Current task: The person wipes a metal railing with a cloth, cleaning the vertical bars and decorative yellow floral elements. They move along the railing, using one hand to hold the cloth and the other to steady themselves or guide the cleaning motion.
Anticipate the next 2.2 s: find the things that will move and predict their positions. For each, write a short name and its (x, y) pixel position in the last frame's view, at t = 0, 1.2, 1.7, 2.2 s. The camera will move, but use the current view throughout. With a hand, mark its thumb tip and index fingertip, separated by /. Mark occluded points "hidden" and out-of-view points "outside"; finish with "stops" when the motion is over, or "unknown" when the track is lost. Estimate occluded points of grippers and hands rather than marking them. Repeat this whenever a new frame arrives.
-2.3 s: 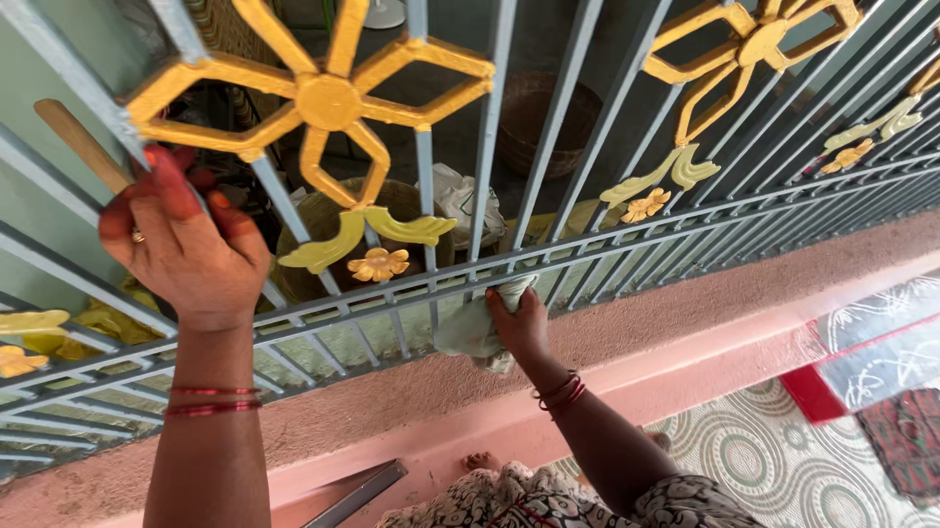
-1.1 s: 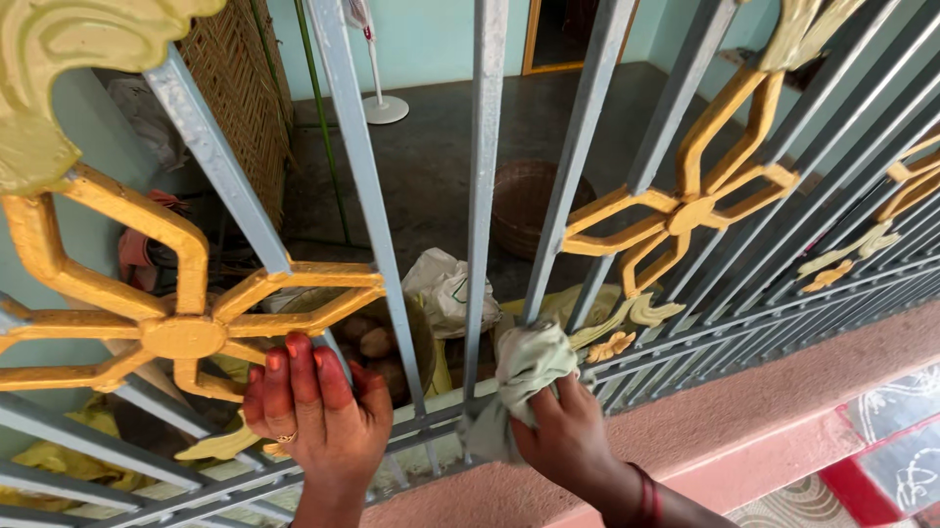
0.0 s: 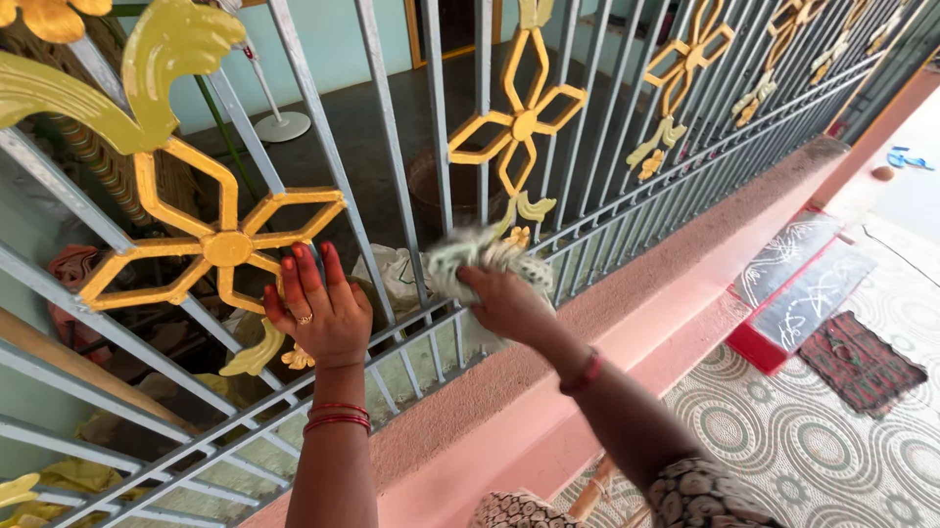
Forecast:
pale green cloth: (482, 264) (506, 231) (541, 32) outside
left hand: (335, 276)/(325, 245) (326, 277)/(320, 247) (321, 284)/(311, 256) (318, 292)/(310, 266)
right hand: (470, 307)/(461, 280) (493, 257)/(484, 219) (490, 70)/outside (536, 44)/outside

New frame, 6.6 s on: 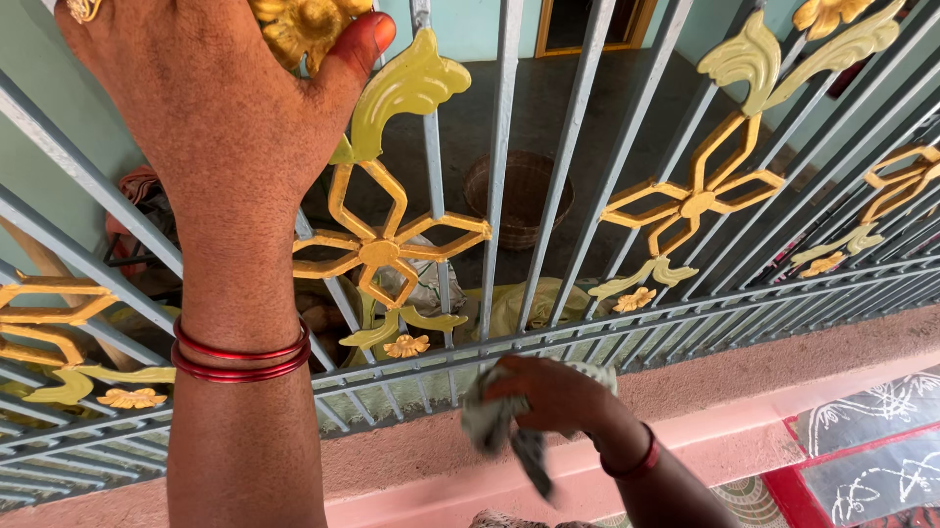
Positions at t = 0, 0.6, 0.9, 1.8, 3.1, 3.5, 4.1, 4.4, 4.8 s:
pale green cloth: (514, 411) (463, 252) (461, 244) (443, 247) (419, 196) (425, 158) (462, 199) (486, 146) (429, 219)
right hand: (513, 419)/(482, 398) (452, 280)/(499, 233) (418, 292)/(492, 226) (440, 262)/(440, 241) (434, 222)/(409, 183) (438, 192)/(411, 145) (472, 220)/(476, 185) (478, 178)/(489, 145) (418, 237)/(412, 211)

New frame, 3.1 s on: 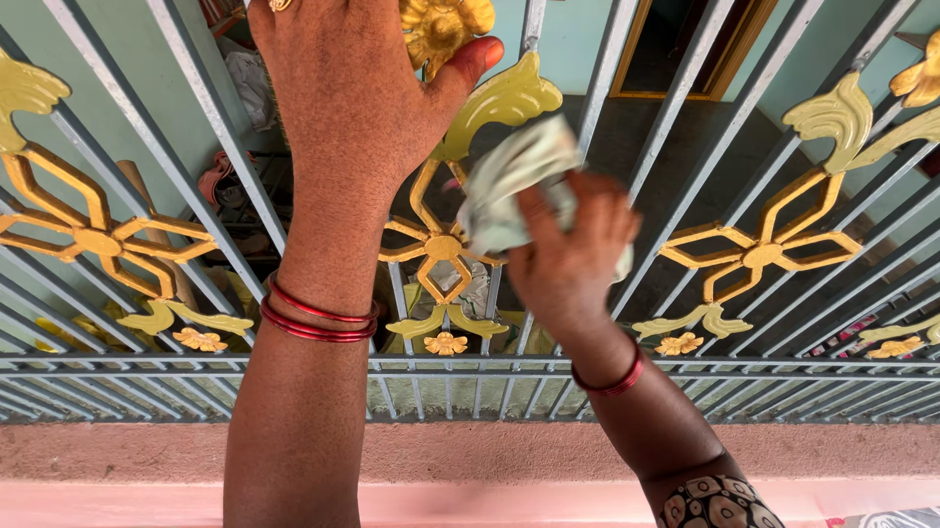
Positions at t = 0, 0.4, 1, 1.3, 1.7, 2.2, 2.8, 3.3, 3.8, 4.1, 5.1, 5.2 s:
pale green cloth: (526, 191) (541, 156) (564, 200) (603, 153) (529, 214) (636, 216) (563, 362) (441, 398) (285, 221) (344, 228) (415, 270) (412, 290)
right hand: (533, 217)/(521, 177) (544, 190)/(533, 142) (569, 221)/(583, 189) (587, 182)/(607, 153) (514, 229)/(515, 204) (614, 253)/(610, 217) (535, 369)/(528, 362) (477, 433)/(471, 386) (479, 291)/(488, 270) (478, 290)/(473, 277) (469, 309)/(460, 302) (518, 319)/(516, 310)

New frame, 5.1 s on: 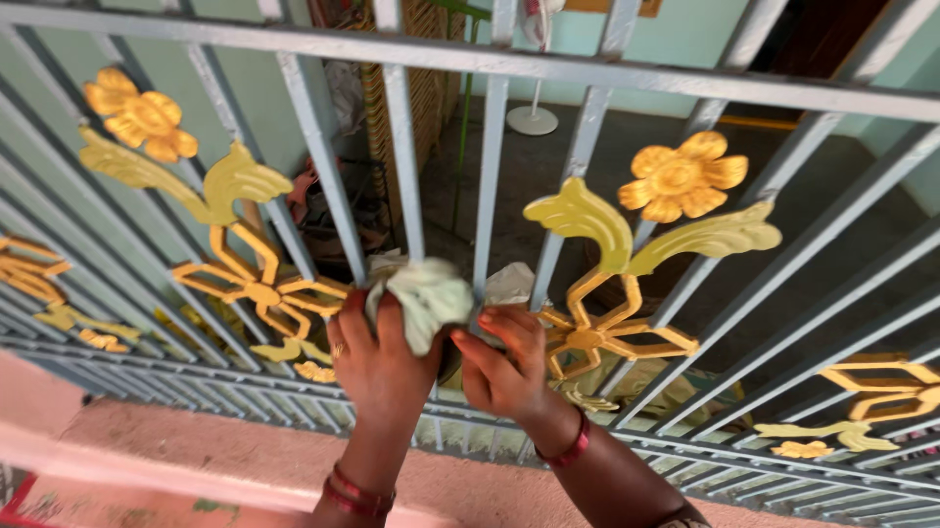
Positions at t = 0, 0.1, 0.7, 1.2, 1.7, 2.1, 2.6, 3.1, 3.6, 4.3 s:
pale green cloth: (423, 298) (421, 315) (382, 334) (304, 303) (337, 200) (345, 326) (162, 96) (174, 222) (190, 231) hidden
left hand: (437, 313)/(390, 291) (435, 325)/(393, 308) (423, 369)/(353, 324) (350, 313)/(243, 282) (369, 228)/(296, 181) (351, 343)/(313, 303) (209, 132)/(82, 86) (222, 241)/(126, 218) (198, 235)/(137, 224) unknown
right hand: (473, 339)/(462, 333) (517, 355)/(512, 347) (583, 305)/(635, 295) (570, 345)/(581, 314) (577, 320)/(574, 296) (570, 317)/(563, 295) (567, 322)/(560, 300) (573, 317)/(568, 298) (571, 320)/(565, 299) (588, 321)/(581, 303)

